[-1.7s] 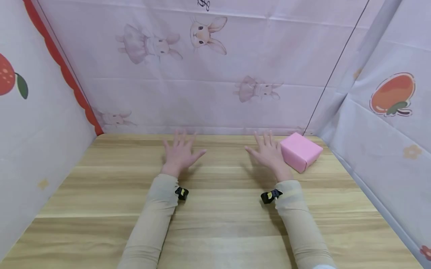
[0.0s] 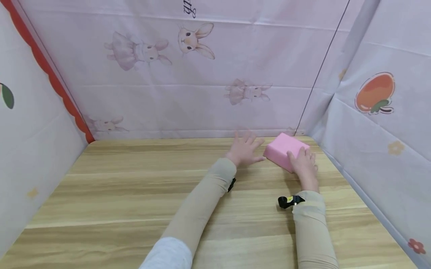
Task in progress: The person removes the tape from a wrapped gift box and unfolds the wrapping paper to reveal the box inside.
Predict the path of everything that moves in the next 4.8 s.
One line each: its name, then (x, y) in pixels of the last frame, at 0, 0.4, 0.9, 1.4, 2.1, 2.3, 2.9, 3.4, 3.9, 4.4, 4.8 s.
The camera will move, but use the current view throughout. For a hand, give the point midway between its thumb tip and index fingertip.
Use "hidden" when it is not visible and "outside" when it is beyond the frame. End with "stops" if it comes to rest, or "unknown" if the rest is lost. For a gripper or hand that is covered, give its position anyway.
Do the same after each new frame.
pink wrapping paper: (285, 151) (278, 151) (273, 152) (267, 153) (257, 154) (253, 154) (240, 156) (228, 159) (223, 162) stops
left hand: (262, 149) (266, 153) (262, 154) (256, 157) unknown
right hand: (293, 148) (283, 148) (278, 148) (273, 149) (263, 149) unknown

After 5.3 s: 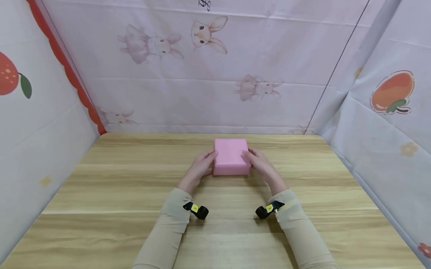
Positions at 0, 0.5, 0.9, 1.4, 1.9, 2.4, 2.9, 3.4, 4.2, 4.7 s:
left hand: (213, 151) (209, 141) (208, 140) (206, 140) (206, 144) (211, 151) (213, 154) stops
right hand: (241, 149) (245, 140) (248, 137) (249, 138) (245, 142) (237, 150) stops

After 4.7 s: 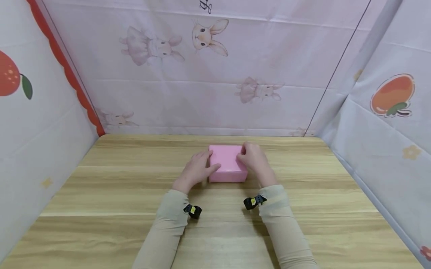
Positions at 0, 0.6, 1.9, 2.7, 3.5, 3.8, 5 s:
right hand: (238, 154) (234, 155) (238, 153) (246, 153) (256, 154) (255, 151) (248, 148)

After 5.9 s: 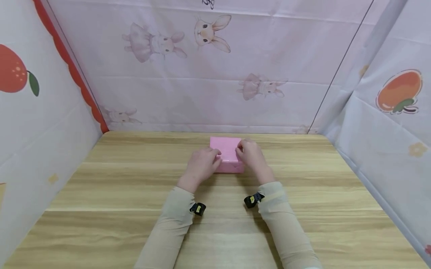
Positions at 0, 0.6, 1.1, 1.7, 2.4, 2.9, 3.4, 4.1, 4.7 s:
right hand: (235, 149) (236, 148) (234, 148) (236, 149) (240, 147) (246, 149) (243, 145) stops

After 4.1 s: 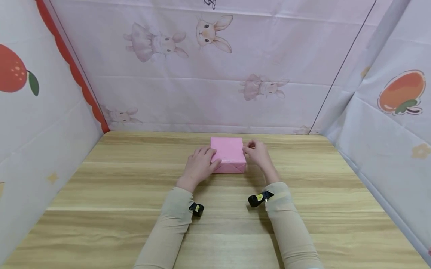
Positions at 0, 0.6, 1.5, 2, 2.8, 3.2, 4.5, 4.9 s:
left hand: (215, 154) (218, 161) (232, 165) (235, 166) (225, 160) (225, 160) (225, 160) (223, 157)
right hand: (242, 147) (243, 146) (249, 141) (241, 150) (240, 152) (242, 151) (259, 154) (258, 148)

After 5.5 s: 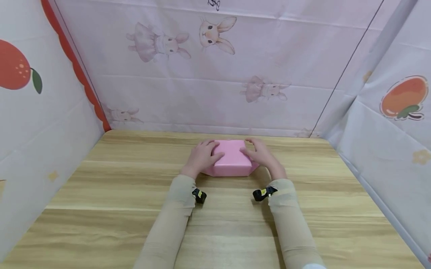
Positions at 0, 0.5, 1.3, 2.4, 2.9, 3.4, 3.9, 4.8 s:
pink wrapping paper: (231, 157) (231, 157) (232, 155) (234, 186) (234, 185) (235, 187) (234, 188) (237, 190)
left hand: (219, 147) (220, 150) (220, 135) (219, 202) (224, 204) (204, 197) (207, 192) (215, 156)
right hand: (240, 143) (235, 143) (244, 135) (249, 200) (238, 205) (259, 206) (255, 200) (252, 159)

